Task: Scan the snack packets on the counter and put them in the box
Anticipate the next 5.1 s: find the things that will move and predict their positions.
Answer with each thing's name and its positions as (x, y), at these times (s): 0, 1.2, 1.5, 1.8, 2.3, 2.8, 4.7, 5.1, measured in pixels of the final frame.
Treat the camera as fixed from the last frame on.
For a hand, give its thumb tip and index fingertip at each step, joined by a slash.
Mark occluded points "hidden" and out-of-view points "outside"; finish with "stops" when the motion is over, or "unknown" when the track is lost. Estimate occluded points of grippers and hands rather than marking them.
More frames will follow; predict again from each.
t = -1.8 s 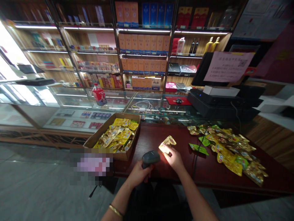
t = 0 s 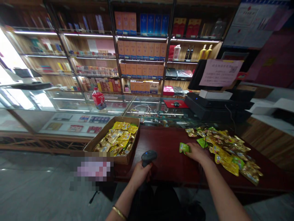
green snack packet: hidden (168, 150) (151, 140) (104, 142) stops
gold snack packet: (191, 132) (191, 132) (191, 132) (191, 132) (187, 131) (173, 151) hidden hidden

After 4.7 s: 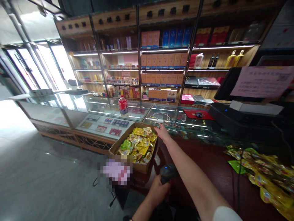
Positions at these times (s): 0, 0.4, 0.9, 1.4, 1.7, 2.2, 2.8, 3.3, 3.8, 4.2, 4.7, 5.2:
green snack packet: (237, 166) (237, 166) (201, 161) (192, 164) (191, 165) (190, 165) (167, 134) hidden hidden hidden hidden hidden
right hand: (154, 127)/(155, 125) (210, 151)/(218, 148) (192, 170)/(190, 161) (193, 168)/(194, 164) (192, 168)/(193, 164) (191, 169)/(192, 164) (167, 136)/(167, 129) (195, 145)/(203, 141) (211, 152)/(222, 151) (207, 167)/(207, 165) (210, 167)/(211, 162) (209, 167)/(205, 160)

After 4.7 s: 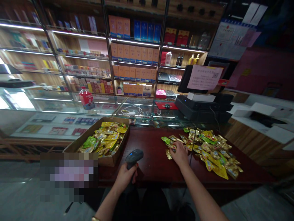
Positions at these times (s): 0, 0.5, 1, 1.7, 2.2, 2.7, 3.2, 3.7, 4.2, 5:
gold snack packet: (170, 153) (169, 153) (169, 152) (170, 154) (169, 154) (154, 149) (157, 147) (142, 139) hidden hidden
green snack packet: (166, 141) (166, 141) (166, 141) (166, 141) (166, 141) (166, 141) (166, 141) (166, 141) (161, 137) (153, 147)
right hand: (171, 148)/(172, 144) (171, 148)/(169, 144) (170, 150)/(169, 143) (171, 150)/(169, 145) (170, 151)/(168, 144) (155, 152)/(157, 145) (158, 152)/(160, 146) (143, 141)/(146, 135) (162, 138)/(164, 133) (155, 149)/(156, 146)

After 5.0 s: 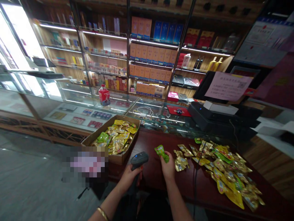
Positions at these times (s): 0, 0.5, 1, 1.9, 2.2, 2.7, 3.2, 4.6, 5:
green snack packet: (162, 153) (161, 153) (144, 135) (120, 137) stops
gold snack packet: (180, 161) (180, 161) (180, 161) (176, 152) (164, 151) (161, 158) (160, 158) hidden hidden
gold snack packet: hidden hidden hidden hidden (183, 165) (183, 165) (183, 165) (173, 160) (164, 159)
left hand: (144, 166)/(142, 170) (143, 166)/(141, 176) (145, 163)/(143, 169) (146, 164)/(142, 170) (146, 164)/(142, 172) (146, 170)/(142, 176) (145, 169)/(141, 176) (146, 167)/(143, 172) (146, 171)/(145, 174)
right hand: (163, 155)/(164, 152) (162, 156)/(163, 153) (144, 139)/(146, 133) (176, 155)/(176, 150) (165, 154)/(166, 151) (165, 156)/(168, 152) (162, 157)/(165, 150) (173, 157)/(178, 150) (161, 159)/(170, 150)

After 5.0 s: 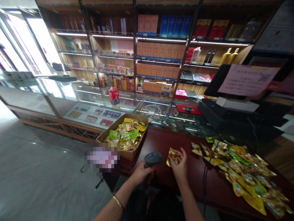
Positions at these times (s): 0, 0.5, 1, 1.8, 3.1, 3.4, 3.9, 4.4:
dark grey barcode scanner: (153, 160) (154, 162) (156, 165) (153, 160) (152, 159) (151, 159) stops
gold snack packet: (197, 149) (197, 149) (197, 149) (197, 149) (176, 151) (175, 151) (178, 153) hidden
left hand: (157, 168)/(155, 171) (159, 170)/(155, 175) (160, 173)/(154, 179) (158, 166)/(154, 170) (157, 166)/(153, 173) (156, 166)/(152, 173) (157, 165)/(154, 167) (155, 163)/(152, 168)
right hand: (171, 157)/(180, 149) (177, 155)/(181, 152) (177, 156)/(182, 152) (147, 125)/(149, 122) (176, 155)/(179, 148) (176, 155)/(179, 148) (176, 153)/(180, 149) (142, 126)/(145, 121)

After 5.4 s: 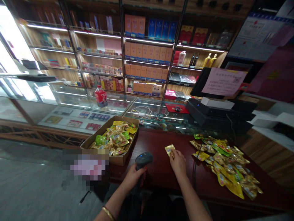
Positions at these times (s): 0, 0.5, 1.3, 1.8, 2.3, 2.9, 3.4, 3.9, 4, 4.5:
gold snack packet: (170, 150) (168, 150) (145, 131) hidden hidden hidden hidden hidden hidden hidden
gold snack packet: (195, 145) (195, 145) (195, 145) (195, 145) (170, 147) (167, 150) (166, 149) (144, 134) (133, 131) hidden
left hand: (148, 167)/(146, 169) (147, 168)/(145, 171) (148, 166)/(146, 170) (148, 165)/(145, 171) (148, 165)/(145, 170) (149, 168)/(146, 173) stops
right hand: (171, 154)/(170, 150) (170, 154)/(170, 149) (144, 130)/(146, 127) (177, 138)/(180, 137) (172, 147)/(172, 143) (166, 145)/(167, 140) (165, 144)/(167, 141) (148, 129)/(147, 128) (140, 125)/(140, 124) (181, 151)/(190, 149)

